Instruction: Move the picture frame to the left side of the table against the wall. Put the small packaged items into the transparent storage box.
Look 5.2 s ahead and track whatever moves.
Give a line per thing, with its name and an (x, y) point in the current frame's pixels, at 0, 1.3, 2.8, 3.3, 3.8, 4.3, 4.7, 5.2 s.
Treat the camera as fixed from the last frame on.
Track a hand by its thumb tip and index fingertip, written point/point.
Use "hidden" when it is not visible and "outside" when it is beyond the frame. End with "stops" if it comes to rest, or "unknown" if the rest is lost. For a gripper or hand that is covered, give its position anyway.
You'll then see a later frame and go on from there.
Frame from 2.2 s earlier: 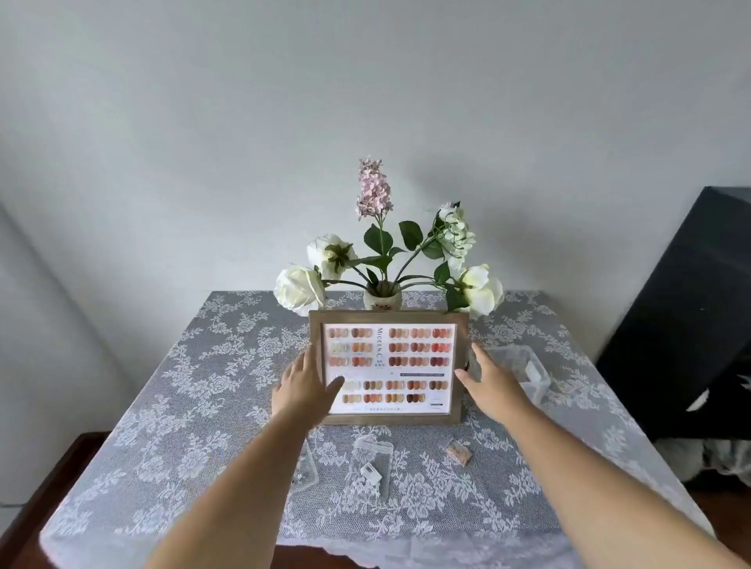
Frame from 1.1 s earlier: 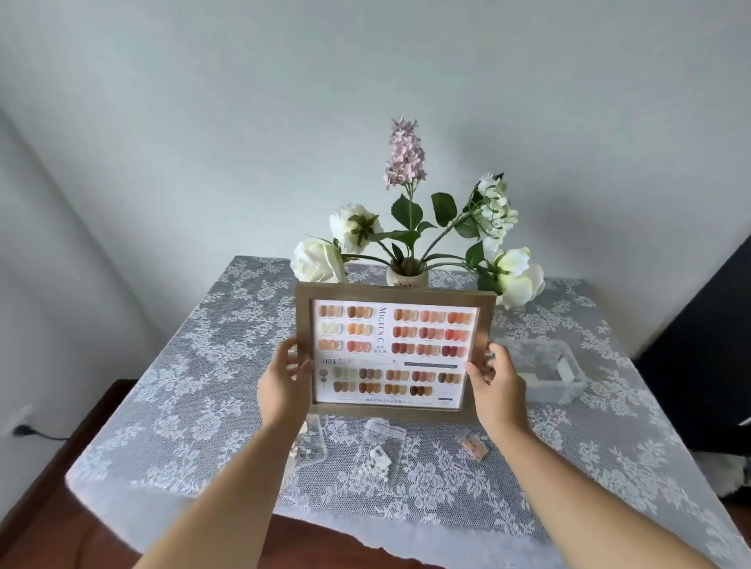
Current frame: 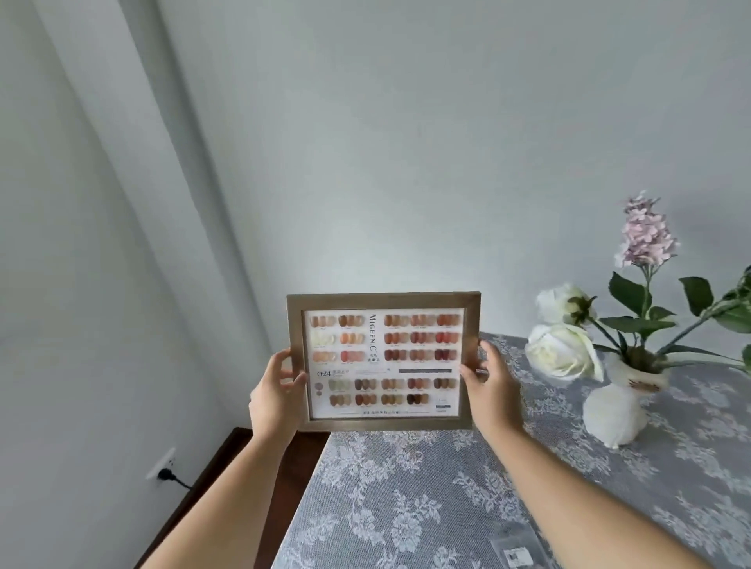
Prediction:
gold picture frame with nail color chart: (384, 363) (433, 309) stops
clear bag of dark and silver charms: (520, 553) (520, 553) (520, 553) outside (550, 562) (690, 534) outside outside
left hand: (303, 370)/(296, 350) (384, 311)/(383, 299) (490, 476)/(483, 436) outside/(537, 504) (549, 522)/(546, 523) (684, 500)/(681, 502) outside outside
right hand: (462, 368)/(477, 342) (485, 322)/(499, 310) (584, 512)/(583, 476) outside/(631, 542) outside outside outside outside

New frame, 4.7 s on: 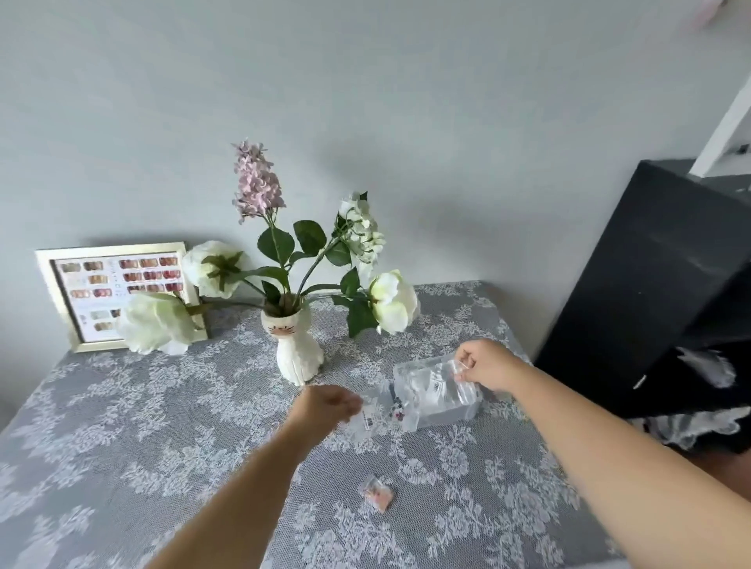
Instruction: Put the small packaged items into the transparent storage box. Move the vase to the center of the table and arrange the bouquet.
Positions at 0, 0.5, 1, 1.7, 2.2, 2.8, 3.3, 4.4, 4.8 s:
clear bag of dark and silver charms: (375, 417) (382, 403) (383, 403) (431, 385) hidden hidden hidden hidden hidden
small packet of orange pieces: (378, 494) (378, 494) (378, 494) (378, 494) (378, 494) (380, 495) (419, 384) (421, 394) (422, 397)
left hand: (359, 409)/(360, 405) (357, 405)/(359, 403) (361, 399)/(361, 396) (424, 378)/(420, 366) (399, 455)/(395, 413) (384, 483)/(387, 475) (408, 383)/(410, 380) (317, 404)/(314, 393) (284, 389)/(270, 364)
right hand: (459, 378)/(457, 369) (459, 359)/(458, 365) (448, 373)/(445, 376) (463, 411)/(453, 350) (438, 418)/(421, 348) (443, 422)/(418, 355) (453, 416)/(436, 347) (351, 404)/(356, 364) (301, 385)/(324, 347)

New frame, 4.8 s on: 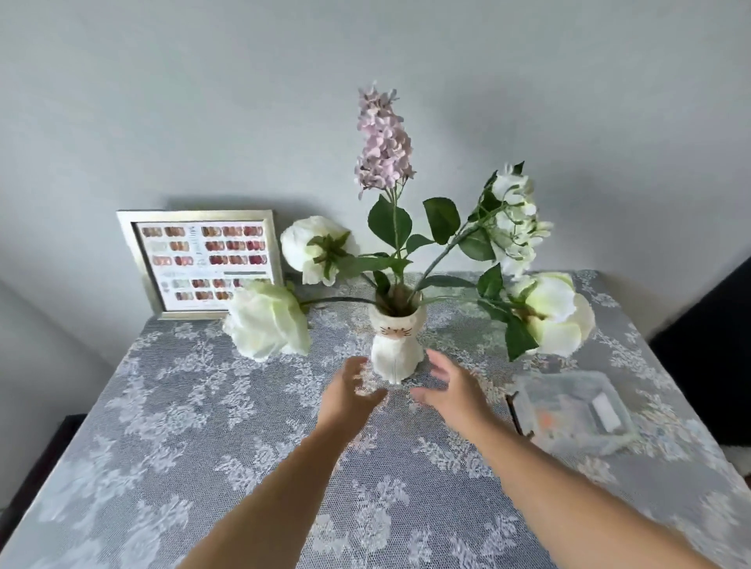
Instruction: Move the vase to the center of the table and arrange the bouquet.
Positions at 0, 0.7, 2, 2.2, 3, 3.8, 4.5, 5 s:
white cat-shaped vase: (397, 343) (398, 336) (393, 272) stops
open white rose: (266, 320) (268, 321) (284, 260) (281, 254) (297, 242) (298, 238) (311, 232) (314, 231)
cream-white rose with leaves: (554, 313) (559, 316) (521, 241) (520, 243) (510, 231) (510, 227) (486, 170) (403, 204)
round white rose: (318, 249) (321, 244) (323, 200) (322, 201) (323, 187) stops
sprig of small white flowers: (518, 219) (517, 214) (467, 146) (465, 145) (492, 47) stops
pink lilac stem: (383, 141) (387, 134) (376, 100) stops
left hand: (387, 394)/(368, 361) (393, 368)/(377, 332) (391, 301)/(376, 274) (389, 301)/(375, 272) (370, 319)/(368, 301) (320, 252)/(289, 215) (322, 228)/(300, 205) (325, 226)/(304, 202)
right hand: (408, 393)/(429, 347) (400, 370)/(413, 333) (396, 305)/(405, 272) (397, 304)/(405, 271) (398, 308)/(401, 289) (488, 233)/(520, 204) (466, 195)/(490, 160) (401, 231)/(393, 195)

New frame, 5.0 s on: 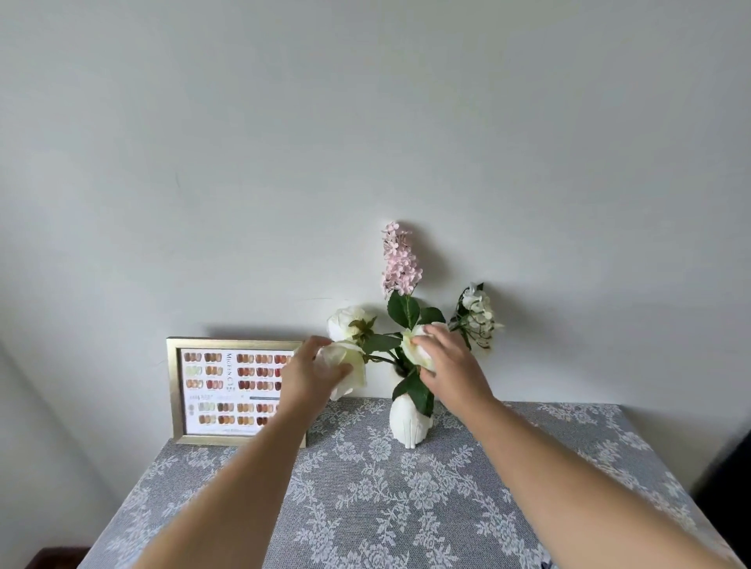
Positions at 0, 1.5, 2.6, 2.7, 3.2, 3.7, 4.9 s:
open white rose: (341, 367) (386, 378) (392, 385) stops
cream-white rose with leaves: (424, 347) (435, 362) (441, 362) stops
round white rose: (350, 325) (350, 325) (350, 325) (356, 328) (350, 323) (358, 327) (390, 325)
sprig of small white flowers: (478, 316) (478, 316) (478, 316) (497, 341) (477, 315) (460, 292) (428, 296)
left hand: (353, 365)/(335, 343) (405, 407)/(385, 343) (393, 362)/(370, 320) (378, 349)/(355, 314) (361, 325)/(329, 313) (363, 321)/(347, 319) (399, 333)/(383, 306)
right hand: (422, 371)/(414, 338) (430, 386)/(436, 339) (461, 344)/(469, 314) (468, 347)/(485, 313) (470, 350)/(481, 332) (462, 323)/(467, 307) (427, 327)/(427, 321)

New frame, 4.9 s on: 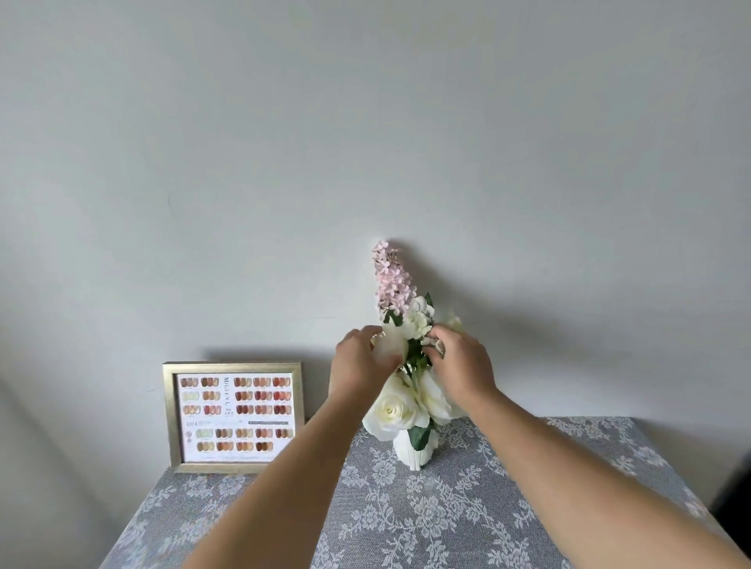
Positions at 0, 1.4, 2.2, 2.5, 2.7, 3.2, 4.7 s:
round white rose: (388, 345) (397, 359) (402, 361) stops
sprig of small white flowers: (424, 320) (426, 344) (439, 338) (443, 350) stops
left hand: (398, 354)/(381, 326) (409, 424)/(413, 352) (399, 437)/(403, 352) (409, 428)/(382, 347) (412, 409)/(372, 356) (355, 359)/(364, 351) (405, 384)/(394, 352)
right hand: (427, 346)/(427, 340) (430, 365)/(432, 348) (419, 398)/(432, 345) (442, 378)/(463, 336) (456, 370)/(471, 347) (492, 350)/(485, 343) (403, 333)/(414, 326)

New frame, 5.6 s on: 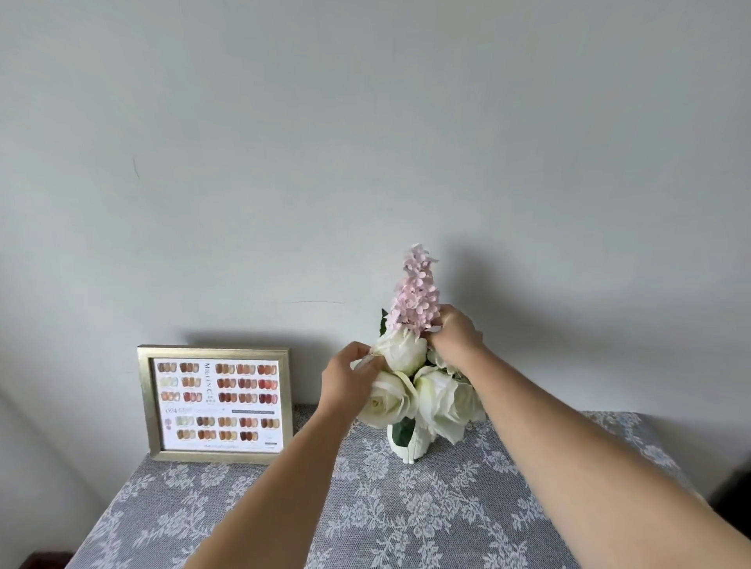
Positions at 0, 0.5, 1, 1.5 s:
pink lilac stem: (415, 291) (396, 293) stops
left hand: (380, 356)/(376, 362) (380, 353)/(371, 330) (399, 370)/(388, 331) (401, 401)/(384, 345)
right hand: (418, 328)/(422, 311) (448, 307)/(445, 304) (440, 344)/(442, 322) (430, 381)/(459, 337)

